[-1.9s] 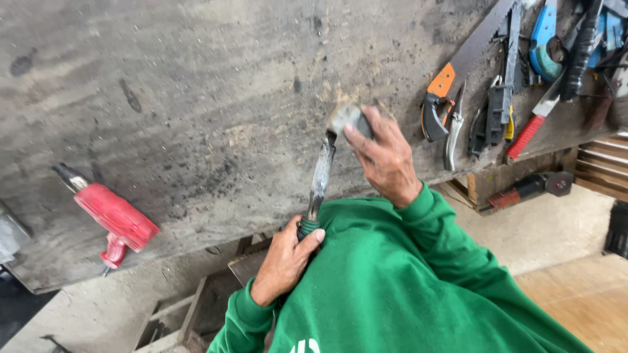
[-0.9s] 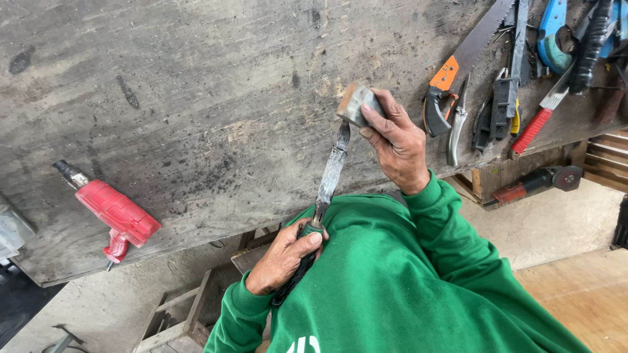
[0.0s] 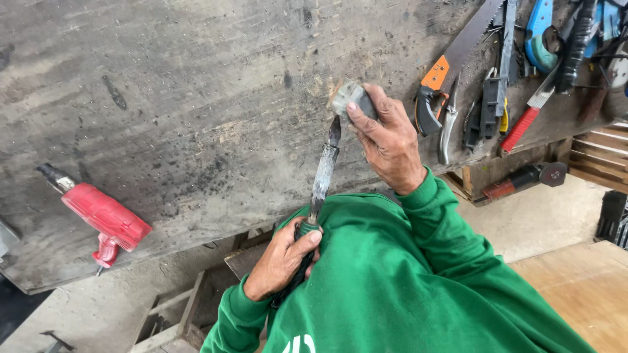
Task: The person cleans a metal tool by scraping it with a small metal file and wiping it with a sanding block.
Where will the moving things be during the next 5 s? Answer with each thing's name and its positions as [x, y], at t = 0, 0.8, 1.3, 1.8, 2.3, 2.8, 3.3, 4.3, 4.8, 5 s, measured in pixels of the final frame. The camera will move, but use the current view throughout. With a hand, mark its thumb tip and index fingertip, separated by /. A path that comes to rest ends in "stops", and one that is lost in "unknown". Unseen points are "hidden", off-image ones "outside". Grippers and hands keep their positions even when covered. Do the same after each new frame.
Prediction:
soldering iron with green and black handle: [318, 198] [318, 199] [309, 194] [321, 196] [318, 199] [322, 199] [320, 196] [314, 187] [301, 188] [300, 192]
gray and orange sanding block: [353, 102] [350, 109] [362, 109] [353, 105] [351, 118] [360, 122] [375, 118] [381, 110] [369, 123] [392, 112]
left hand: [318, 232]/[319, 236] [323, 230]/[318, 237] [306, 221]/[317, 233] [315, 227]/[324, 237] [316, 227]/[322, 235] [319, 227]/[325, 236] [319, 223]/[323, 231] [315, 217]/[301, 211] [299, 209]/[285, 192] [301, 209]/[283, 194]
right hand: [357, 135]/[354, 113] [354, 136]/[343, 113] [374, 131]/[372, 104] [363, 135]/[361, 111] [366, 138]/[360, 114] [368, 142]/[366, 118] [376, 144]/[374, 123] [390, 135]/[391, 111] [369, 149]/[370, 122] [392, 134]/[397, 114]

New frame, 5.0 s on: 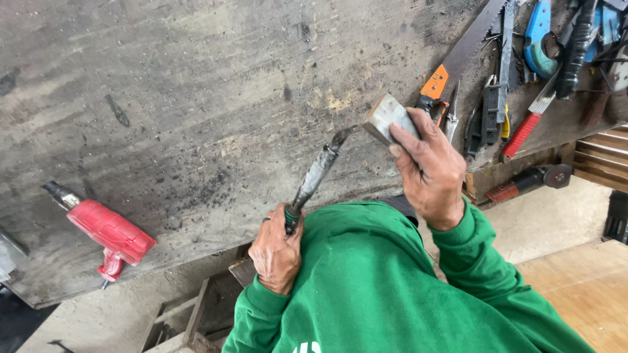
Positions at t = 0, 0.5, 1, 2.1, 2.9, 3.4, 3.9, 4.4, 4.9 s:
soldering iron with green and black handle: [300, 199] [297, 199] [301, 195] [386, 215] [388, 222] [381, 215] [379, 216] [375, 213] [372, 215]
gray and orange sanding block: [391, 121] [404, 108] [409, 129] [470, 163] [457, 154] [447, 141] [435, 145] [423, 162] [417, 155]
left hand: [301, 216]/[283, 201] [296, 218]/[281, 203] [312, 222]/[289, 216] [399, 253]/[395, 229] [391, 258]/[394, 242] [385, 248]/[386, 235] [380, 252]/[385, 241] [370, 249]/[387, 246] [368, 248]/[385, 247]
right hand: [391, 143]/[395, 123] [408, 128]/[412, 110] [449, 136]/[400, 113] [476, 197]/[480, 149] [456, 183]/[472, 155] [448, 177]/[455, 155] [437, 170]/[444, 146] [432, 179]/[432, 160] [428, 172]/[424, 151]

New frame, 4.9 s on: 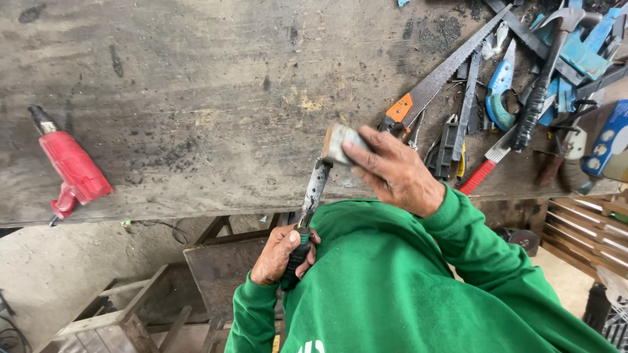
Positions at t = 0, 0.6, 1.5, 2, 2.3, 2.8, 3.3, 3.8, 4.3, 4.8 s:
soldering iron with green and black handle: [309, 206] [308, 205] [308, 192] [316, 195] [316, 193] [320, 188] [311, 188] [310, 194] [312, 192] [316, 192]
gray and orange sanding block: [344, 145] [340, 120] [360, 130] [362, 107] [358, 114] [359, 119] [349, 118] [351, 115] [351, 104] [357, 101]
left hand: [295, 231]/[316, 243] [293, 229]/[314, 239] [292, 213]/[317, 228] [298, 212]/[322, 234] [300, 211]/[323, 231] [306, 206]/[326, 224] [292, 202]/[319, 225] [289, 206]/[318, 232] [291, 203]/[315, 232] [295, 204]/[320, 234]
right hand: [355, 166]/[347, 139] [351, 157]/[343, 127] [368, 159]/[372, 131] [363, 142]/[364, 111] [362, 140]/[359, 112] [361, 143]/[358, 115] [354, 141]/[351, 114] [356, 140]/[354, 113] [353, 139]/[351, 110] [361, 135]/[361, 109]

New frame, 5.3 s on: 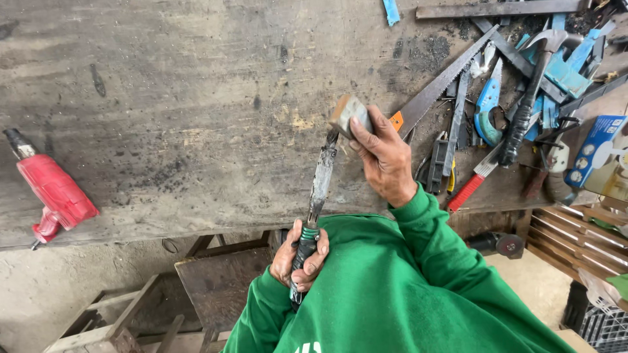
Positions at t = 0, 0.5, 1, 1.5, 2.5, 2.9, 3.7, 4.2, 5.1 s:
soldering iron with green and black handle: [315, 208] [315, 205] [315, 205] [311, 205] [302, 212] [291, 207] stops
gray and orange sanding block: [351, 117] [353, 126] [347, 130] [350, 131] [373, 102] [352, 142] [325, 154] [330, 155] [329, 162]
left hand: [294, 221]/[321, 250] [295, 215]/[320, 246] [294, 218]/[321, 247] [291, 218]/[319, 246] [295, 236]/[307, 241] [287, 228]/[304, 233] [291, 228]/[303, 234] stops
right hand: [353, 148]/[355, 126] [357, 148]/[357, 127] [351, 149]/[349, 128] [357, 150]/[354, 127] [384, 110]/[375, 93] [364, 169]/[365, 139] [338, 177]/[325, 152] [341, 181]/[330, 155] [344, 176]/[335, 151]

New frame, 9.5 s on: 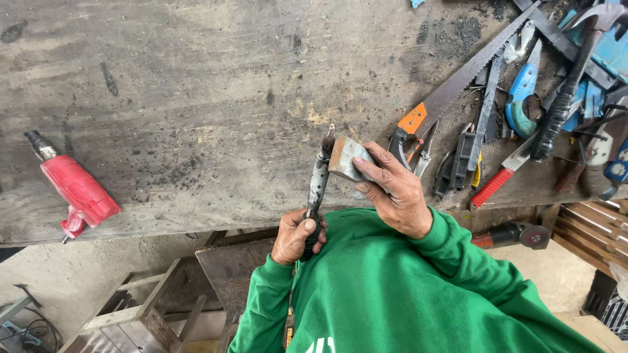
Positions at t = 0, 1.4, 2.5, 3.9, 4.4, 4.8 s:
soldering iron with green and black handle: [314, 201] [313, 201] [316, 198] [314, 199] [316, 205] [288, 181]
gray and orange sanding block: [350, 160] [361, 145] [347, 151] [357, 127] [345, 141] [392, 111]
left hand: [311, 220]/[323, 225] [306, 218]/[324, 230] [316, 218]/[324, 225] [320, 218]/[306, 208] [319, 224]/[321, 224] [285, 212]/[264, 198]
right hand: [357, 185]/[358, 159] [368, 172]/[371, 143] [355, 175]/[352, 150] [365, 151]/[362, 126] [359, 162]/[355, 137] [396, 140]/[403, 103]

